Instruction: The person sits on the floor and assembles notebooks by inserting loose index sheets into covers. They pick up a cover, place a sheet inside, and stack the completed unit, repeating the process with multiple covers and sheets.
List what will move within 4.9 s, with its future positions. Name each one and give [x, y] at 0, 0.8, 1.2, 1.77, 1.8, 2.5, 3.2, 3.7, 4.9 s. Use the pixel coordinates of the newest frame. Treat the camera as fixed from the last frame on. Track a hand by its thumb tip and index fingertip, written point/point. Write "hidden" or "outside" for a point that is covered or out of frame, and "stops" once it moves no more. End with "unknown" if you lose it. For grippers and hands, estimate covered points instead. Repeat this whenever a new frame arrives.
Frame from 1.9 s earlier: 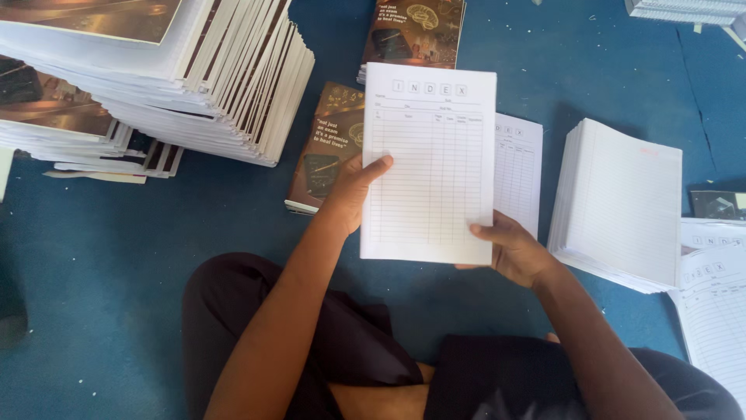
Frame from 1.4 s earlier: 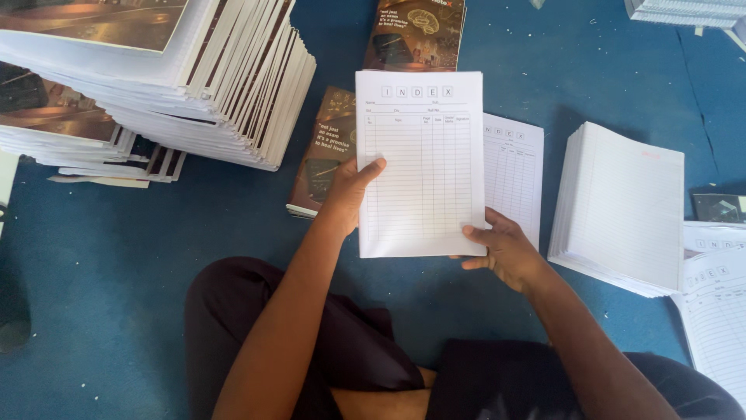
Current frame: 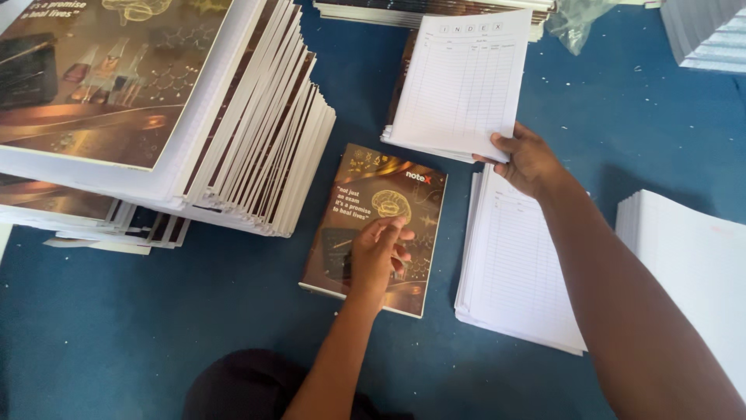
white page bundle with index sheet: [460, 87] [445, 74] [459, 84] [486, 132] [485, 138] [517, 233] [516, 243] [526, 245] [465, 262]
brown noteX notebook cover: [375, 229] [375, 229] [375, 229] [375, 229] [375, 229] [375, 229] [375, 229] [371, 231] [394, 253]
left hand: [399, 223]/[406, 220] [408, 229]/[415, 229] [412, 241]/[413, 235] [399, 264]/[399, 245] [397, 269]/[397, 247] [376, 308]/[385, 268] [363, 299]/[377, 278] [364, 299]/[371, 288] [420, 329]/[401, 320]
right hand: [493, 132]/[488, 125] [477, 113]/[473, 107] [495, 128]/[489, 121] [525, 196]/[515, 180] [526, 202]/[517, 184] [551, 307]/[541, 283] [546, 311]/[539, 287] [553, 317]/[549, 289] [473, 321]/[470, 296]

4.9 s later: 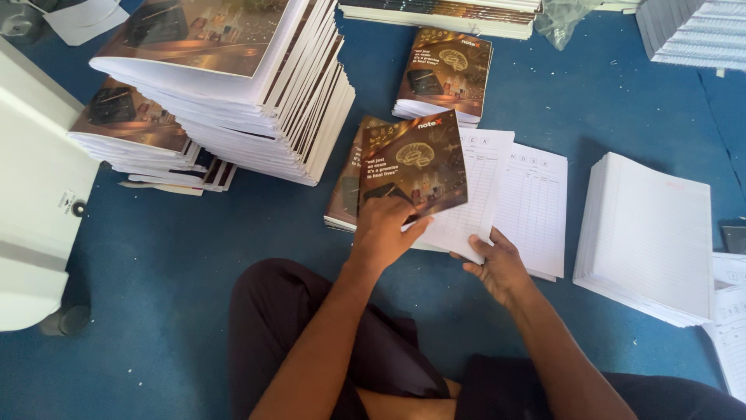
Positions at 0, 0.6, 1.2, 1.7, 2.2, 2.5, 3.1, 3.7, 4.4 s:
white page bundle with index sheet: [466, 192] [460, 189] [436, 181] [435, 185] [436, 185] [441, 183] [438, 191] [433, 176] [439, 166]
brown noteX notebook cover: [411, 167] [411, 181] [422, 176] [434, 184] [438, 182] [443, 178] [438, 188] [433, 172] [439, 163]
left hand: [430, 221]/[415, 215] [365, 189]/[359, 175] [367, 181]/[365, 159] [377, 184]/[376, 162] [383, 185]/[377, 163] [388, 183]/[381, 162] [390, 194]/[399, 189] [383, 186]/[389, 181] [390, 169]/[399, 168]
right hand: [471, 236]/[470, 225] [466, 238]/[462, 227] [478, 241]/[473, 218] [476, 243]/[471, 218] [472, 243]/[464, 231] [477, 241]/[465, 232] [473, 258]/[467, 235] [508, 207]/[486, 206] [478, 227]/[473, 212]

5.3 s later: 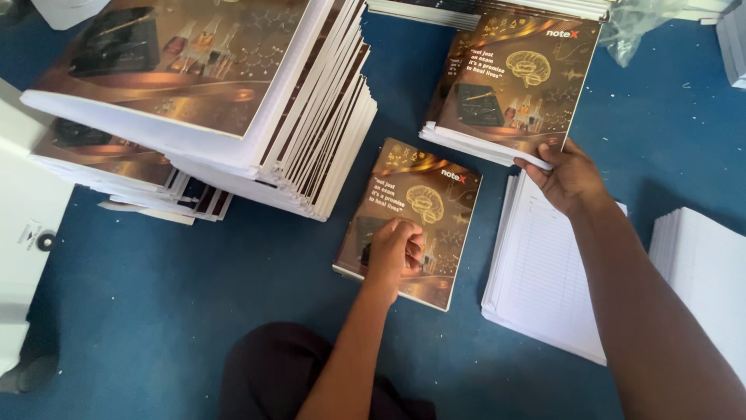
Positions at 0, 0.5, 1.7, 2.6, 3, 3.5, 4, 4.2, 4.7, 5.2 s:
brown noteX notebook cover: [520, 84] [496, 76] [489, 85] stops
folded white index sheet: [551, 268] [551, 268] [551, 268] [551, 268] [551, 268] [551, 268] [556, 257] [568, 253] [510, 253] [515, 252]
left hand: [413, 227]/[418, 231] [415, 230]/[419, 235] [425, 233]/[427, 232] [469, 268]/[478, 257] [506, 352]/[513, 316] [506, 356]/[506, 320] [508, 354]/[506, 321] [509, 337]/[509, 310] [475, 270]/[468, 261] [449, 278]/[442, 255]
right hand: [543, 144]/[538, 139] [525, 123]/[521, 122] [524, 125]/[545, 120] [545, 264]/[571, 238] [546, 330]/[599, 325] [543, 327]/[614, 346] [543, 328]/[586, 315] [544, 321]/[570, 299] [492, 336]/[523, 287] [525, 333]/[539, 295]

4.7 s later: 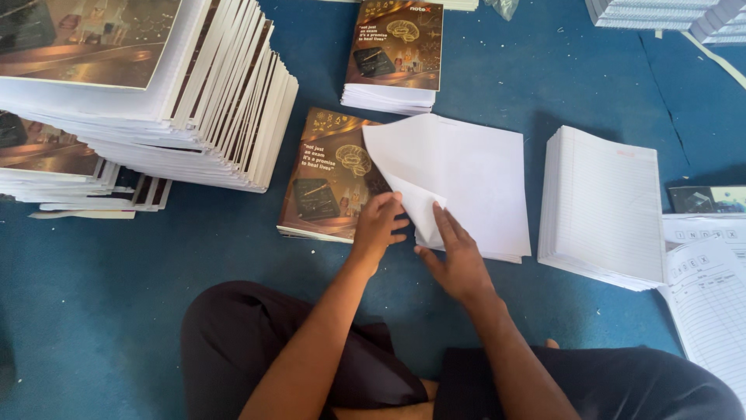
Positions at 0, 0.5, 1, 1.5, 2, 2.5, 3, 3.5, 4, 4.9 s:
folded white index sheet: [429, 182] [435, 183] [430, 188] [434, 187] [433, 186] [433, 186] [434, 184] [437, 183] [425, 184] [450, 190]
bundle of white ruled pages: [611, 203] [611, 203] [611, 203] [601, 204] [588, 205] [583, 203] [582, 199] [583, 182] [507, 173] [482, 181]
left hand: [397, 196]/[395, 196] [378, 210]/[371, 193] [360, 207]/[355, 218] [362, 211]/[355, 209] [361, 210]/[357, 210] [365, 211]/[362, 214] [366, 209]/[368, 213] [368, 200]/[369, 214] [373, 199]/[377, 209] [399, 211]/[382, 191]
right hand: [417, 248]/[435, 200] [444, 240]/[450, 205] [542, 234]/[569, 219] [544, 244]/[565, 238] [601, 232]/[642, 240] [597, 240]/[636, 252] [600, 237]/[629, 245] [616, 213]/[624, 209] [535, 206]/[545, 198] [500, 212]/[504, 204]

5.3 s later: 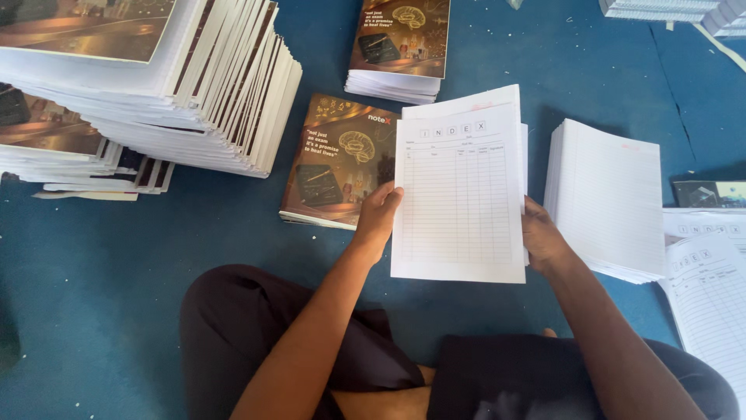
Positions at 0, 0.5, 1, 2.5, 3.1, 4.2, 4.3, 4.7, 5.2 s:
folded white index sheet: [459, 194] [449, 185] [449, 184] [449, 186] [437, 196] [460, 189] [469, 188] [473, 194] [472, 199]
brown noteX notebook cover: [343, 160] [343, 160] [343, 160] [343, 160] [343, 160] [343, 160] [343, 160] [343, 160] [333, 176]
left hand: [401, 190]/[409, 184] [390, 182]/[403, 177] [388, 181]/[404, 175] [401, 189]/[412, 184] [404, 182]/[415, 179] [375, 181]/[383, 183] [367, 203]/[363, 195] [342, 236]/[350, 207] [340, 218]/[349, 212]
right hand: [497, 203]/[495, 198] [487, 202]/[478, 195] [485, 210]/[475, 199] [486, 209]/[475, 204] [503, 192]/[464, 217] [487, 214]/[493, 196] [494, 211]/[502, 194] [499, 216]/[505, 198] [501, 218]/[507, 203]

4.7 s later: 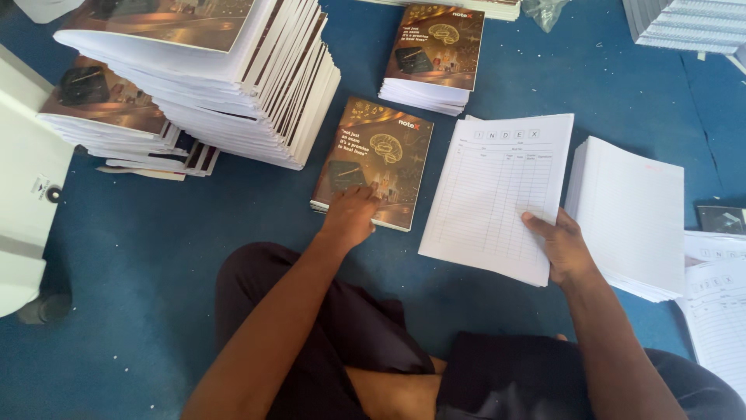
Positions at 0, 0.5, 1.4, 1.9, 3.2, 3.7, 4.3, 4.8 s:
folded white index sheet: [499, 196] [498, 200] [495, 192] [463, 194] [460, 190] hidden hidden hidden
brown noteX notebook cover: [374, 162] [375, 165] [378, 150] [388, 156] [414, 176] [432, 189] [441, 191] [445, 189]
left hand: [371, 228]/[381, 201] [370, 211]/[379, 206] [384, 189]/[377, 193] [409, 208]/[403, 195] [358, 164]/[354, 141] [373, 168]/[372, 143] [378, 169]/[378, 144] [382, 166]/[382, 144]
right hand: [524, 217]/[529, 203] [525, 219]/[531, 208] [516, 212]/[521, 200] [465, 214]/[468, 203] [468, 214]/[469, 199] [468, 223]/[467, 206] [470, 230]/[472, 216] [473, 232]/[475, 219]

